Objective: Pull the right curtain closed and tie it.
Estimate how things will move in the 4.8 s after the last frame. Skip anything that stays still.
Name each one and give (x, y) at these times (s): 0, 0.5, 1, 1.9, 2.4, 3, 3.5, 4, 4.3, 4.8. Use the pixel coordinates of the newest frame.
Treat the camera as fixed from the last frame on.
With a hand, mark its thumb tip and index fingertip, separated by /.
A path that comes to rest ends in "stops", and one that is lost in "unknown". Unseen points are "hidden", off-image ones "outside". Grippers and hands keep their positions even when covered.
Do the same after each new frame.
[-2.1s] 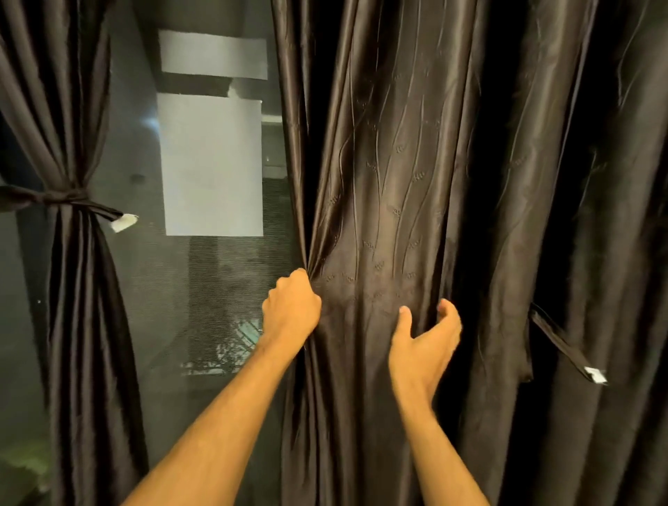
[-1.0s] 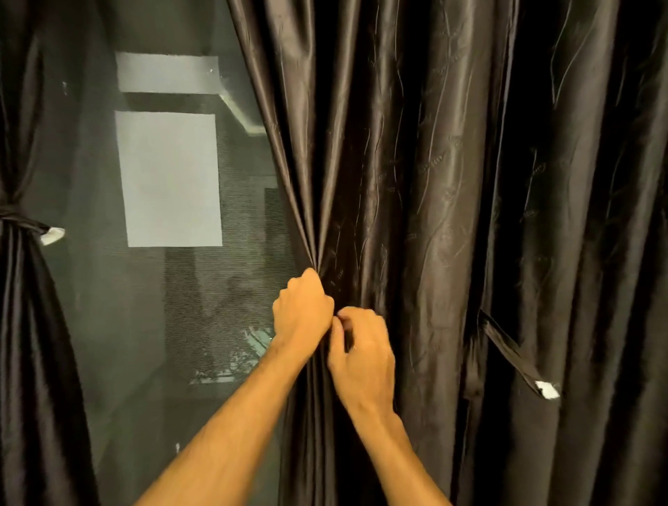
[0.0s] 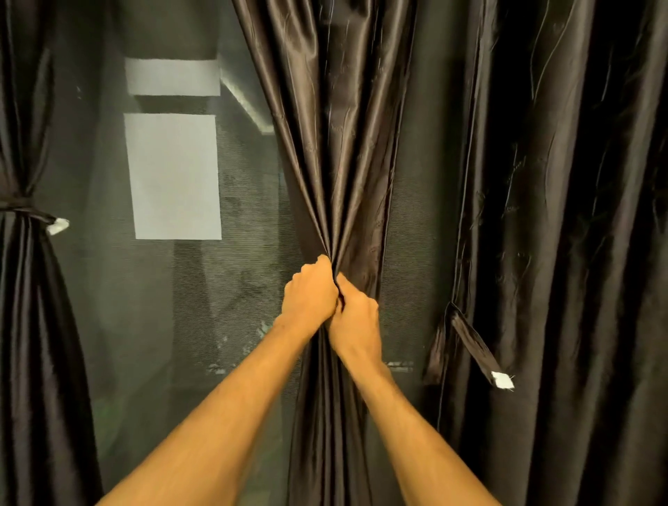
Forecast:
dark brown embroidered curtain: (336, 230) (329, 227) (315, 224) (300, 225) (306, 226) (317, 217) (312, 225) (320, 223) stops
brown tieback strap with white tab: hidden hidden hidden (261, 275) (341, 286) (337, 281) (309, 304) (317, 289) (317, 296) (322, 295)
left hand: (328, 275)/(324, 276) (318, 264)/(311, 276) (306, 262)/(299, 279) (330, 237)/(300, 268) (330, 259)/(317, 267) (334, 252)/(298, 270) (322, 250)/(324, 289) (320, 281)/(311, 298) (319, 283)/(307, 292) (324, 286)/(320, 294)
right hand: (337, 299)/(331, 273) (330, 302)/(328, 286) (312, 322)/(331, 278) (285, 319)/(283, 299) (300, 299)/(299, 293) (332, 262)/(330, 269) (310, 290)/(309, 293) (327, 283)/(324, 289) (325, 301)/(314, 306) (319, 299)/(336, 301)

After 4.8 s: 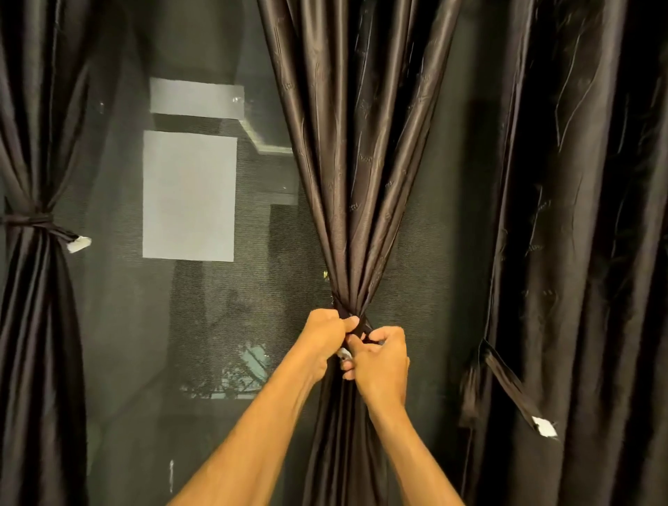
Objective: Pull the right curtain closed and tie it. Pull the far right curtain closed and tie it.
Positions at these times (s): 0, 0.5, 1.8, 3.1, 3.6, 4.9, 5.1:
dark brown embroidered curtain: (355, 256) (352, 255) (348, 253) (350, 251) (340, 252) (346, 266) (346, 266)
dark brown embroidered curtain: (582, 271) (582, 271) (582, 271) (582, 271) (582, 271) (582, 271) outside
brown tieback strap with white tab: (355, 330) (354, 330) (334, 328) (340, 317) (337, 306) stops
brown tieback strap with white tab: (511, 386) (511, 386) (511, 386) (511, 386) (511, 386) (535, 398) (521, 388)
left hand: (356, 320)/(353, 328) (352, 318)/(351, 331) (318, 326)/(317, 315) (331, 307)/(332, 326) (308, 291)/(311, 299) (500, 354)/(487, 360) (493, 341)/(462, 344)
right hand: (352, 334)/(371, 336) (344, 345)/(363, 329) (329, 335)/(341, 327) (344, 317)/(350, 319) (376, 316)/(382, 321) (573, 379)/(579, 378) (563, 371)/(598, 357)

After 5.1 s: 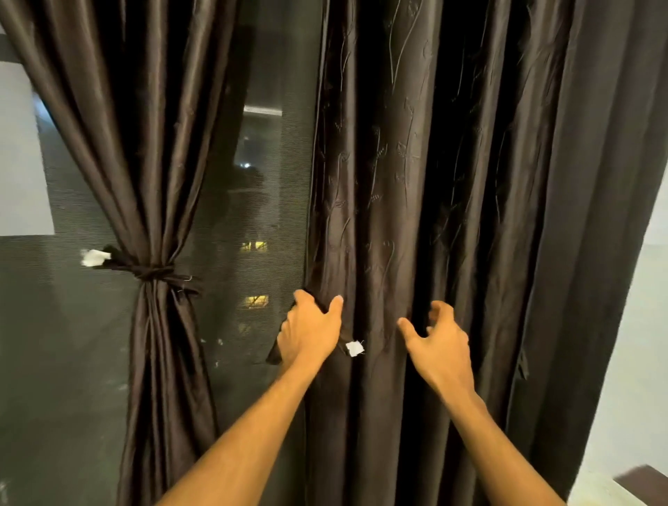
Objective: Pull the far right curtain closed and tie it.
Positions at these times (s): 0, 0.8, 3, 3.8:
dark brown embroidered curtain: (423, 250) (421, 242) (570, 254) (549, 260)
brown tieback strap with white tab: (342, 342) (279, 315) (454, 356) (469, 352)
left hand: (337, 296)/(313, 303) (313, 293)/(295, 287) (418, 284)/(405, 303) (406, 288)/(400, 300)
right hand: (400, 318)/(434, 300) (399, 313)/(408, 288) (404, 326)/(392, 309) (498, 300)/(516, 289)

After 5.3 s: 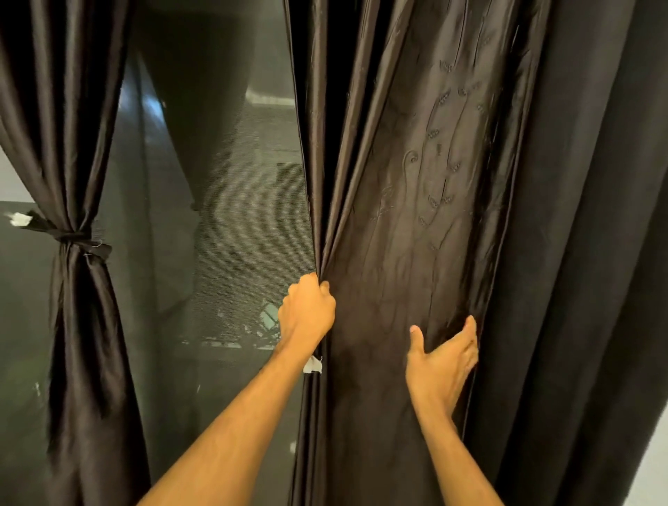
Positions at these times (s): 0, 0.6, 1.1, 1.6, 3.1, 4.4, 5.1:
dark brown embroidered curtain: (397, 250) (357, 239) (357, 230) (356, 231) (361, 232) (353, 229) (359, 232)
brown tieback strap with white tab: (315, 355) (342, 368) (345, 350) (357, 339) (356, 295) (356, 297) (371, 302)
left hand: (323, 281)/(316, 291) (347, 285)/(342, 293) (395, 258)/(348, 278) (390, 262)/(369, 279) (368, 285)/(356, 317) (357, 299)/(373, 305) (376, 302)/(378, 307)
right hand: (415, 328)/(470, 319) (328, 365)/(332, 339) (332, 340)/(338, 302) (352, 319)/(348, 293) (372, 299)/(374, 292) (353, 321)/(355, 320) (393, 298)/(394, 293)

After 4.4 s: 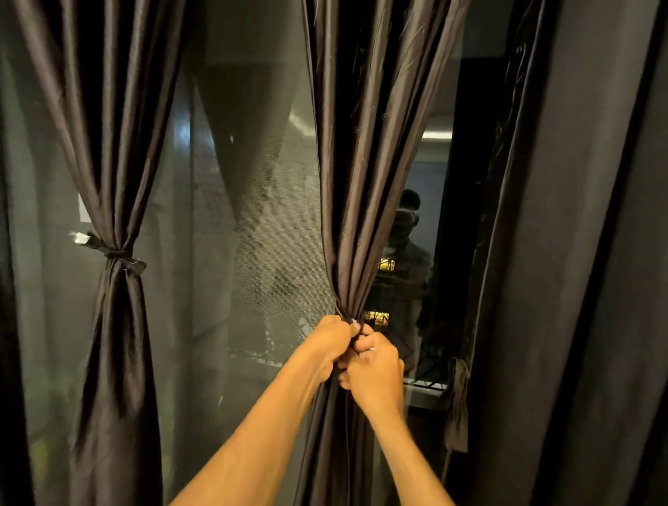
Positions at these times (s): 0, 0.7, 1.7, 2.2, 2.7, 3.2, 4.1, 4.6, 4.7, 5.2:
dark brown embroidered curtain: (353, 256) (358, 259) (358, 258) (361, 264) (368, 260) (367, 260) (366, 263) (480, 249) (451, 259) (395, 275)
brown tieback strap with white tab: (353, 323) (366, 329) (355, 331) (362, 335) (360, 334) (363, 334) (363, 333) (467, 309) (439, 321) (391, 319)
left hand: (356, 326)/(369, 333) (372, 330)/(375, 335) (363, 343)/(367, 337) (365, 339)/(367, 346) (354, 326)/(360, 322) (338, 336)/(367, 339) (346, 327)/(351, 330) (250, 305)/(250, 311) (283, 319)/(287, 324) (376, 349)/(372, 356)
right hand: (346, 347)/(349, 346) (389, 328)/(388, 322) (360, 324)/(352, 318) (365, 341)/(356, 321) (366, 336)/(364, 323) (363, 343)/(369, 359) (375, 340)/(372, 343) (478, 341)/(476, 352) (458, 343)/(455, 350) (437, 367)/(436, 373)

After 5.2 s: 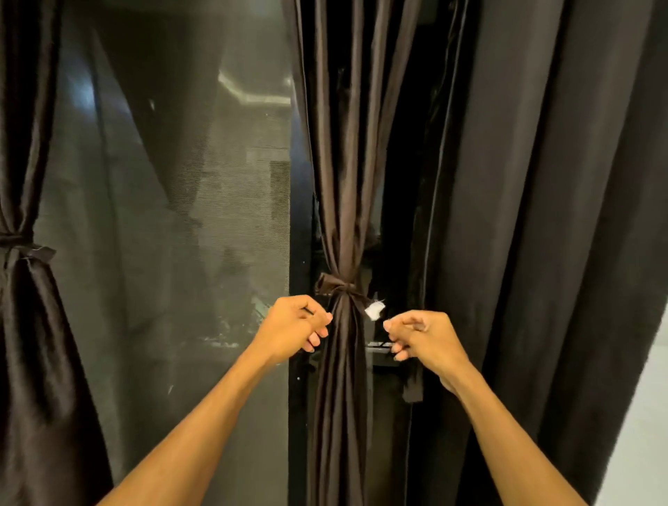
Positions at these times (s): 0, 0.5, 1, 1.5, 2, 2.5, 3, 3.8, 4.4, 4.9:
plain dark curtain: (543, 261) (543, 261) (543, 261) (558, 278) (555, 283) (579, 290) (581, 300) (577, 295) (582, 295) (576, 293)
left hand: (328, 315)/(325, 323) (425, 338)/(420, 347) (406, 324)/(378, 319) (435, 326)/(431, 333) (436, 323)/(427, 331) (472, 332)/(465, 346) (507, 326)/(483, 350) (501, 333)/(490, 343) (542, 327)/(524, 344) (518, 327)/(506, 341)
right hand: (386, 326)/(386, 331) (472, 357)/(493, 379) (474, 342)/(481, 321) (426, 363)/(427, 331) (524, 342)/(539, 342) (529, 353)/(526, 331) (487, 374)/(479, 352) (608, 353)/(607, 338) (530, 369)/(519, 346) (610, 364)/(652, 354)

